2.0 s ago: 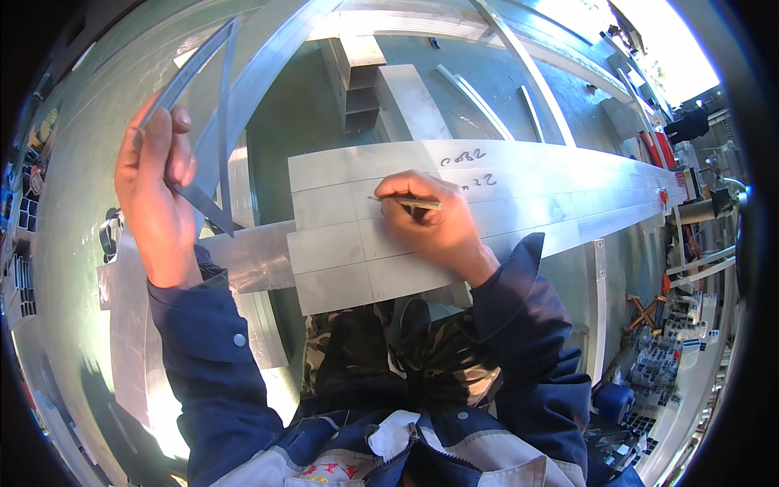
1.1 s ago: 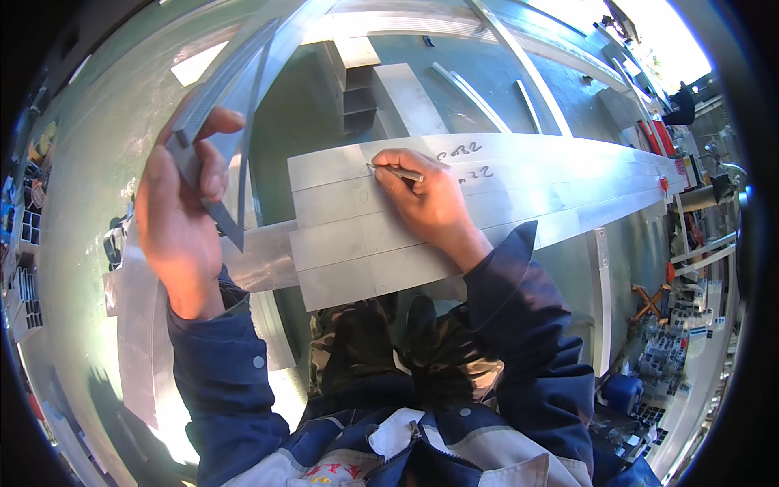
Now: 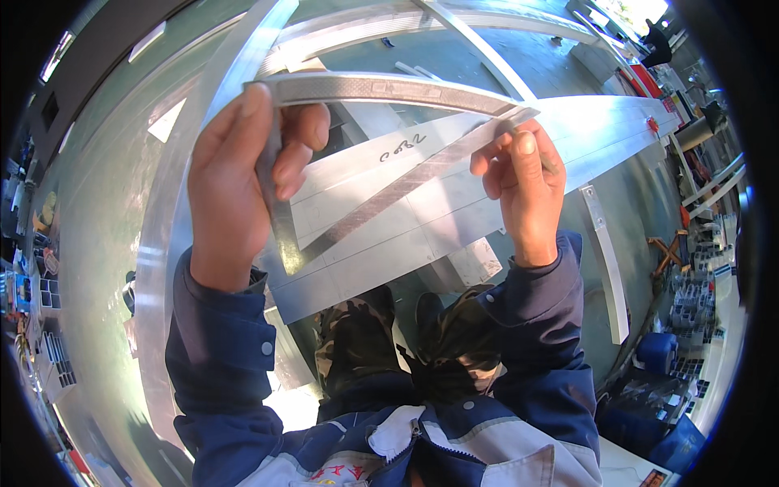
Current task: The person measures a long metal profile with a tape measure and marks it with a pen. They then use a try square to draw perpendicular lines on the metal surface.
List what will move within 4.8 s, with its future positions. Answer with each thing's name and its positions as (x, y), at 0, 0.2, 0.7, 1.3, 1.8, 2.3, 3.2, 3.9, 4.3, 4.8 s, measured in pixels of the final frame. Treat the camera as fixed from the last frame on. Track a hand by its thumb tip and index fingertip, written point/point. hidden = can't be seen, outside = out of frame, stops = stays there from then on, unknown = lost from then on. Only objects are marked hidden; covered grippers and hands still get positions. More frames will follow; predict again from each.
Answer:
triangular metal try square: (396, 189) (409, 193) (394, 136) (408, 177) (395, 202) (399, 195) (304, 218) (343, 217) (339, 225) (340, 229)
slim metal marking pen: (542, 158) (544, 161) (523, 181) (483, 233) (471, 264) (495, 230) (409, 201) (418, 202) (414, 253) (412, 270)
left hand: (244, 89)/(313, 93) (286, 81)/(336, 107) (272, 114)/(304, 92) (315, 204)/(320, 177) (337, 272)/(348, 243) (324, 178)/(329, 152) (308, 120)/(325, 109) (323, 150)/(329, 137) (317, 152)/(322, 142) (314, 154)/(318, 145)
right hand: (526, 127)/(493, 117) (512, 121)/(499, 129) (495, 180)/(490, 148) (441, 257)/(450, 215) (447, 276)/(447, 250) (459, 226)/(467, 204) (377, 198)/(387, 189) (404, 246)/(406, 199) (410, 274)/(403, 251) (406, 286)/(399, 264)

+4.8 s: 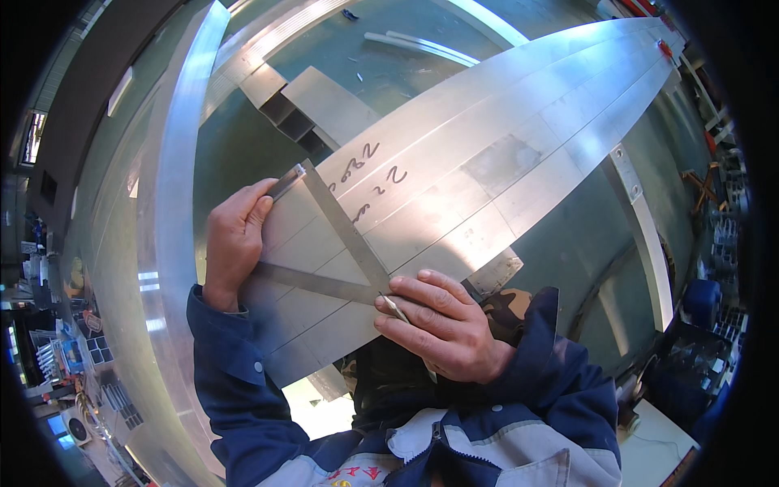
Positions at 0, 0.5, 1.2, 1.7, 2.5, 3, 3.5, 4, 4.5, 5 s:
triangular metal try square: (310, 282) (310, 282) (314, 281) (322, 267) (331, 266) stops
slim metal marking pen: (400, 315) (400, 309) (410, 297) (354, 157) (353, 166) (371, 181) (368, 169) (349, 165) (360, 177) (385, 222)
right hand: (398, 332)/(381, 315) (397, 328)/(381, 313) (409, 317)/(390, 297) (349, 165)/(342, 149) (345, 175)/(337, 162) (364, 194)/(356, 185) (355, 179)/(350, 166) (342, 177)/(335, 162) (349, 191)/(345, 176) (375, 234)/(371, 223)

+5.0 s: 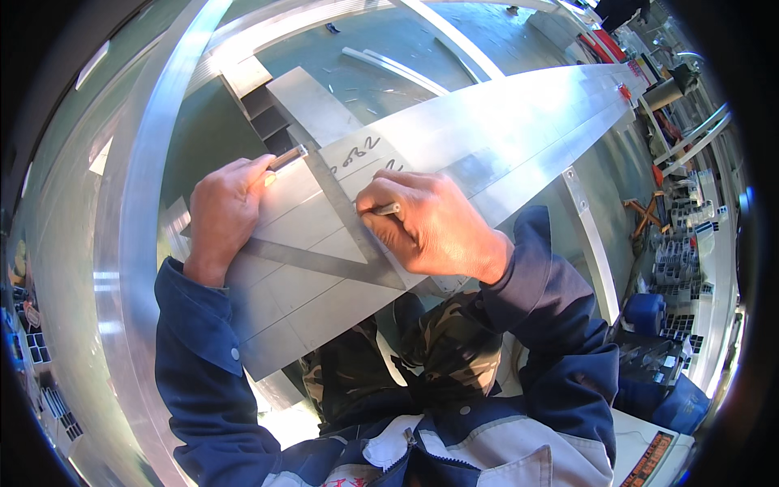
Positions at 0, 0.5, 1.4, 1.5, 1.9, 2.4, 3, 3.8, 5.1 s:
triangular metal try square: (310, 261) (305, 262) (360, 209) (360, 206) (375, 212) (373, 214) (422, 227) (386, 230) (384, 223)
slim metal marking pen: (382, 209) (431, 229) (469, 211) (464, 211) (455, 229) (452, 238) (485, 230) (467, 239) (463, 243)
left hand: (260, 176)/(271, 158) (264, 176)/(271, 157) (319, 133)/(327, 119) (323, 130)/(330, 115) (337, 141)/(338, 126) (339, 153)/(342, 138) (392, 165)/(371, 139) (352, 161)/(347, 146) (338, 156)/(340, 140)
right hand: (370, 220)/(369, 209) (406, 255)/(407, 215) (452, 241)/(461, 215) (452, 239)/(461, 215) (451, 249)/(453, 226) (451, 258)/(451, 234) (480, 253)/(473, 230) (462, 263)/(457, 233) (458, 262)/(454, 236)

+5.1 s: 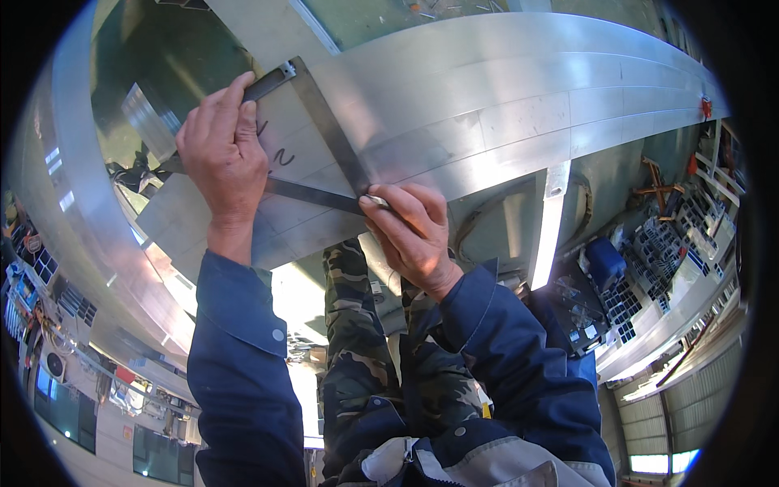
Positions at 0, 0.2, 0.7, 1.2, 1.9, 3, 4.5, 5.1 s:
slim metal marking pen: (381, 203) (380, 203) (378, 206) (378, 205) (404, 181) (377, 80) (372, 96) (371, 88)
left hand: (250, 99)/(252, 76) (250, 99)/(253, 76) (248, 99)/(252, 79) (284, 102)/(252, 78) (269, 95)/(260, 79) stops
right hand: (373, 216)/(368, 202) (372, 216)/(367, 202) (371, 221)/(367, 205) (372, 217)/(367, 204) (377, 210)/(386, 141) (343, 81)/(339, 71) (351, 95)/(342, 77) (346, 89)/(339, 72)

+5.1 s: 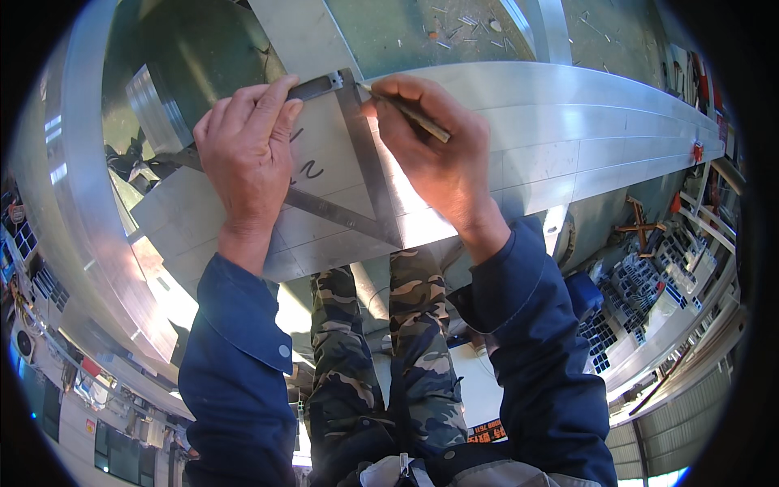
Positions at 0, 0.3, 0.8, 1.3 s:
slim metal marking pen: (409, 113) (410, 119) (417, 136) (427, 196)
right hand: (383, 110)/(381, 92) (387, 112)/(384, 98) (394, 134)/(389, 120) (410, 189)/(406, 180)

